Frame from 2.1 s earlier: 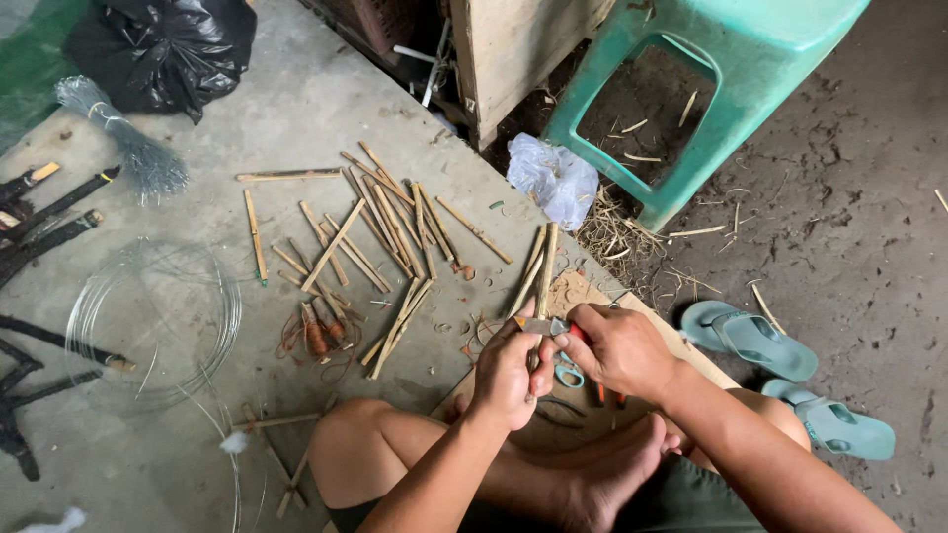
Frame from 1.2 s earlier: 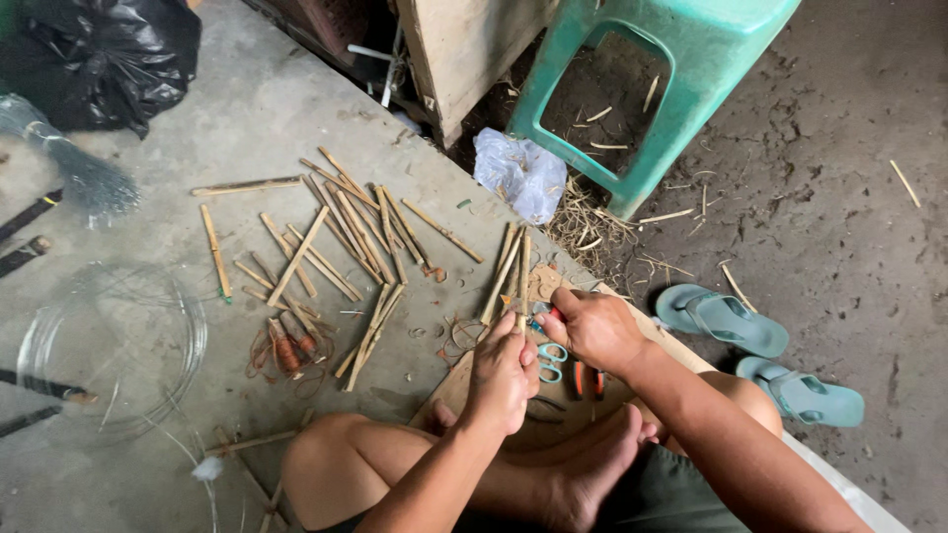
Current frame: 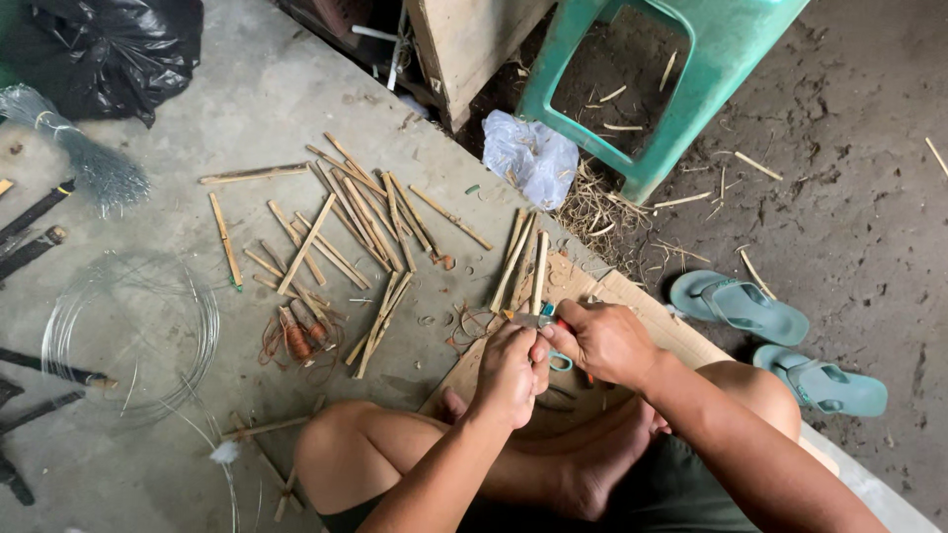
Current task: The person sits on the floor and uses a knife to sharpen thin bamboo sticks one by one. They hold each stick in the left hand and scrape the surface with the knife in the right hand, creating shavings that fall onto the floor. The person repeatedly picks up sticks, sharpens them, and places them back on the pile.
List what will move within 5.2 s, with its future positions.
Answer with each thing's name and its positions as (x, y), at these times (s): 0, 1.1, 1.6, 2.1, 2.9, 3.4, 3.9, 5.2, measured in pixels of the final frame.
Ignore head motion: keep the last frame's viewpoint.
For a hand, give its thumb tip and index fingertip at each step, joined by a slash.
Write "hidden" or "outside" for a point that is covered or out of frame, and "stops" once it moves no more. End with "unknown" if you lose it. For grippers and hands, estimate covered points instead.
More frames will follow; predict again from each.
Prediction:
thin bamboo stick: (536, 299) (538, 281) (553, 292) (544, 278) (551, 295) (564, 282) (549, 297) (536, 307)
red-handled utility knife: (554, 323) (567, 301) (593, 254) (591, 265) (587, 282) (628, 250) (605, 271) (572, 297)
left hand: (531, 326)/(540, 335) (532, 309)/(542, 318) (545, 327)/(554, 298) (534, 305)/(548, 280) (542, 328)/(551, 297) (552, 336)/(553, 296) (545, 323)/(554, 286) (533, 334)/(540, 300)
right hand: (545, 332)/(566, 324) (552, 309)/(580, 305) (580, 262)/(602, 263) (601, 266)/(617, 279) (576, 285)/(600, 287) (612, 253)/(597, 260) (583, 278)/(596, 278) (561, 303)/(585, 297)

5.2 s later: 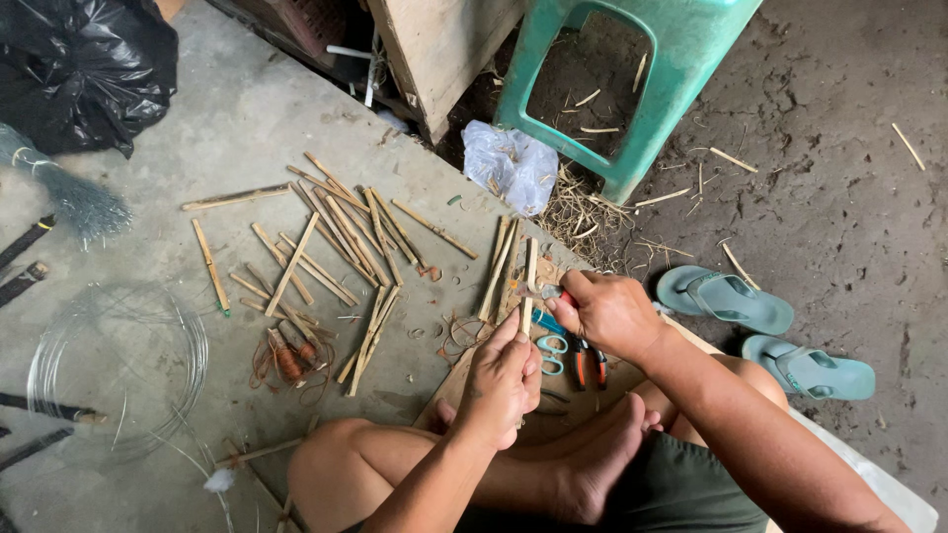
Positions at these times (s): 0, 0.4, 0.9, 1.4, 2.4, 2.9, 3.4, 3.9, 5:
thin bamboo stick: (527, 308) (527, 311) (528, 319) (522, 317) (530, 315) (538, 309) (586, 324) (556, 251) (525, 259)
red-handled utility knife: (563, 296) (567, 288) (570, 279) (577, 288) (584, 274) (563, 329) (668, 228) (652, 285) (552, 303)
left hand: (525, 335)/(531, 300) (526, 340)/(529, 306) (530, 348)/(542, 319) (518, 339)/(526, 304) (524, 339)/(534, 305) (529, 326)/(543, 335) (564, 362)/(577, 328) (495, 277)/(479, 242) (524, 315)/(530, 325)
right hand: (552, 302)/(575, 295) (555, 291)/(579, 286) (561, 281)/(580, 276) (575, 296)/(587, 300) (582, 285)/(596, 293) (550, 340)/(576, 333) (654, 215)/(639, 234) (622, 281)/(615, 288) (536, 314)/(566, 307)

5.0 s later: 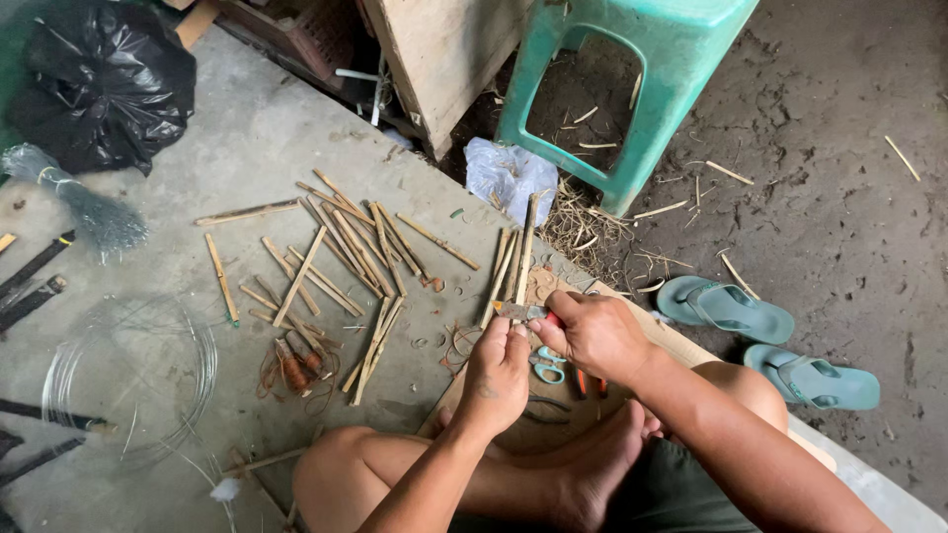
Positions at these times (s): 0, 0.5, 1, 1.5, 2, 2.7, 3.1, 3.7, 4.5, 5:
thin bamboo stick: (523, 272) (524, 286) (521, 299) (527, 323) (545, 313) (525, 302) (527, 318) (580, 348) (606, 313) (583, 316)
red-handled utility knife: (550, 315) (552, 307) (550, 303) (554, 285) (552, 302) (549, 332) (556, 325) (592, 317) (641, 307) (640, 241)
left hand: (522, 326)/(529, 336) (523, 334)/(533, 311) (521, 340)/(530, 325) (527, 358)/(533, 360) (538, 365)/(549, 353) (522, 336)/(530, 337) (526, 350)/(536, 322) (566, 389)/(579, 353) (597, 355)/(612, 349) (564, 346)/(586, 317)
right hand: (534, 326)/(563, 319) (538, 315)/(564, 311) (537, 308)/(560, 304) (545, 295)/(562, 294) (589, 252)/(592, 278) (542, 343)/(560, 337) (543, 333)/(567, 329) (585, 268)/(602, 272) (615, 269)/(628, 292) (613, 245)/(614, 261)

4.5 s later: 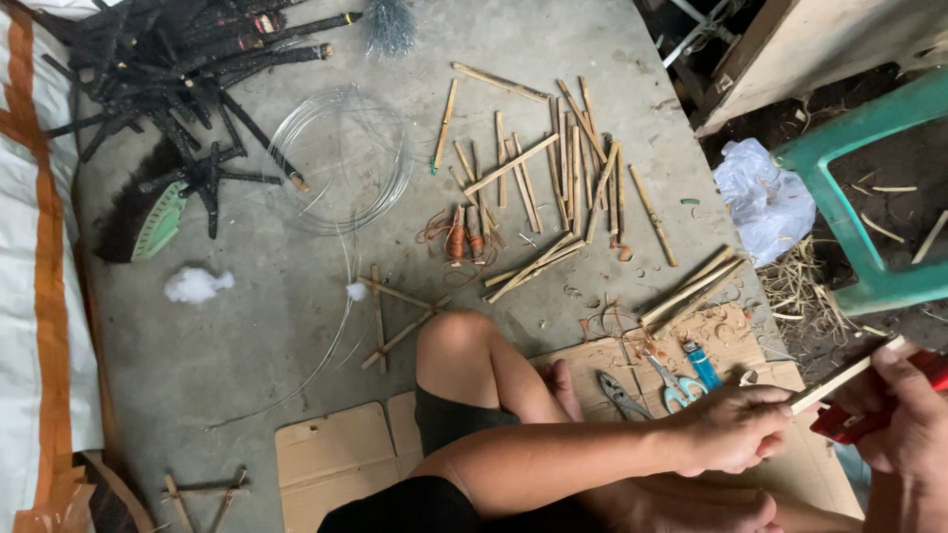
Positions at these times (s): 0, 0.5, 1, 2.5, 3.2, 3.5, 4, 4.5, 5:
thin bamboo stick: (829, 385) (806, 370) (765, 345) (765, 353) (752, 338) (761, 333) (778, 343) (756, 340) (759, 336)
red-handled utility knife: (881, 407) outside (787, 378) (813, 370) (807, 364) (805, 362) (873, 360) (798, 366) (767, 386)
left hand: (786, 414)/(805, 420) (775, 385)/(813, 374) (746, 358)/(769, 339) (737, 369)/(760, 363) (731, 360)/(759, 336) (744, 363)/(765, 338) (739, 391)/(750, 352) (733, 352)/(757, 343) (736, 350)/(767, 342)
right hand: (882, 351)/(876, 384) (903, 327)/(886, 343) (772, 379)/(788, 380) (790, 372)/(808, 378) (865, 345)/(865, 366) (806, 363)/(791, 379) (850, 344)/(823, 339) (787, 367)/(795, 368) (752, 387)/(772, 383)

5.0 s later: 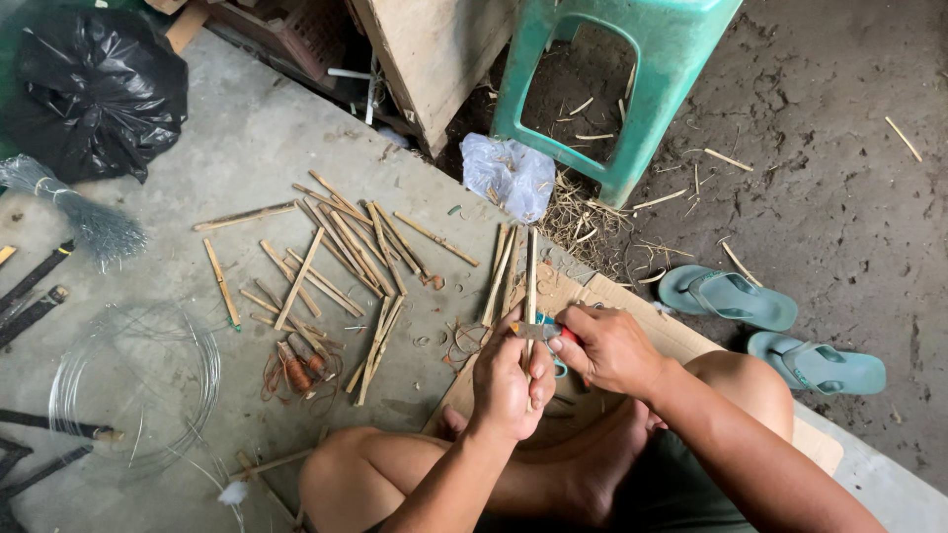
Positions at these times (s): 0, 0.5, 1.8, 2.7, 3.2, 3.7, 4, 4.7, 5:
thin bamboo stick: (530, 303) (531, 312) (524, 306) (549, 341) (527, 311) (579, 336) (537, 303) (528, 312) (527, 314)
red-handled utility knife: (563, 335) (564, 317) (560, 336) (581, 273) (555, 336) (603, 255) (565, 326) (556, 330) (557, 322)
left hand: (522, 327)/(541, 303) (520, 335)/(537, 309) (512, 330)/(531, 308) (529, 362)/(549, 333) (520, 336)/(530, 304) (548, 372)/(569, 340) (521, 330)/(536, 303) (515, 338)/(532, 339) (513, 341)/(531, 317)
right hand: (553, 344)/(566, 329) (551, 325)/(570, 320) (552, 342)/(572, 337) (578, 276)/(597, 281) (542, 342)/(568, 338) (595, 260)/(611, 271) (560, 333)/(578, 330) (543, 339)/(569, 333) (542, 332)/(570, 326)

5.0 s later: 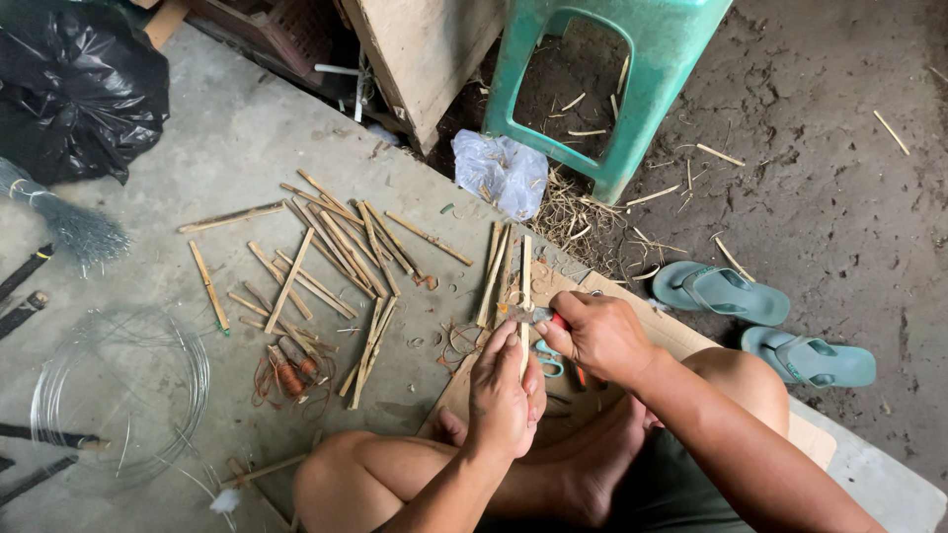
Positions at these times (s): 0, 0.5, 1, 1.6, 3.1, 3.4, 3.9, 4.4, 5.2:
thin bamboo stick: (524, 311) (549, 299) (528, 304) (536, 301) (561, 330) (549, 316) (540, 318) (548, 333) (528, 306)
red-handled utility knife: (554, 318) (603, 260) (561, 315) (563, 342) (588, 264) (586, 317) (564, 344) (589, 293) (572, 313)
left hand: (510, 339)/(528, 314) (528, 344)/(545, 312) (515, 339)/(531, 313) (525, 340)/(535, 308) (545, 368)/(560, 337) (536, 347)/(553, 324) (532, 352)/(550, 331) (535, 364)/(550, 334) (526, 342)/(537, 324)
right hand: (540, 329)/(567, 322) (600, 275)/(618, 288) (547, 330)/(575, 323) (558, 350)/(579, 340) (585, 268)/(608, 272) (577, 321)/(595, 317) (556, 349)/(578, 334) (573, 297)/(599, 297) (566, 318)/(571, 320)

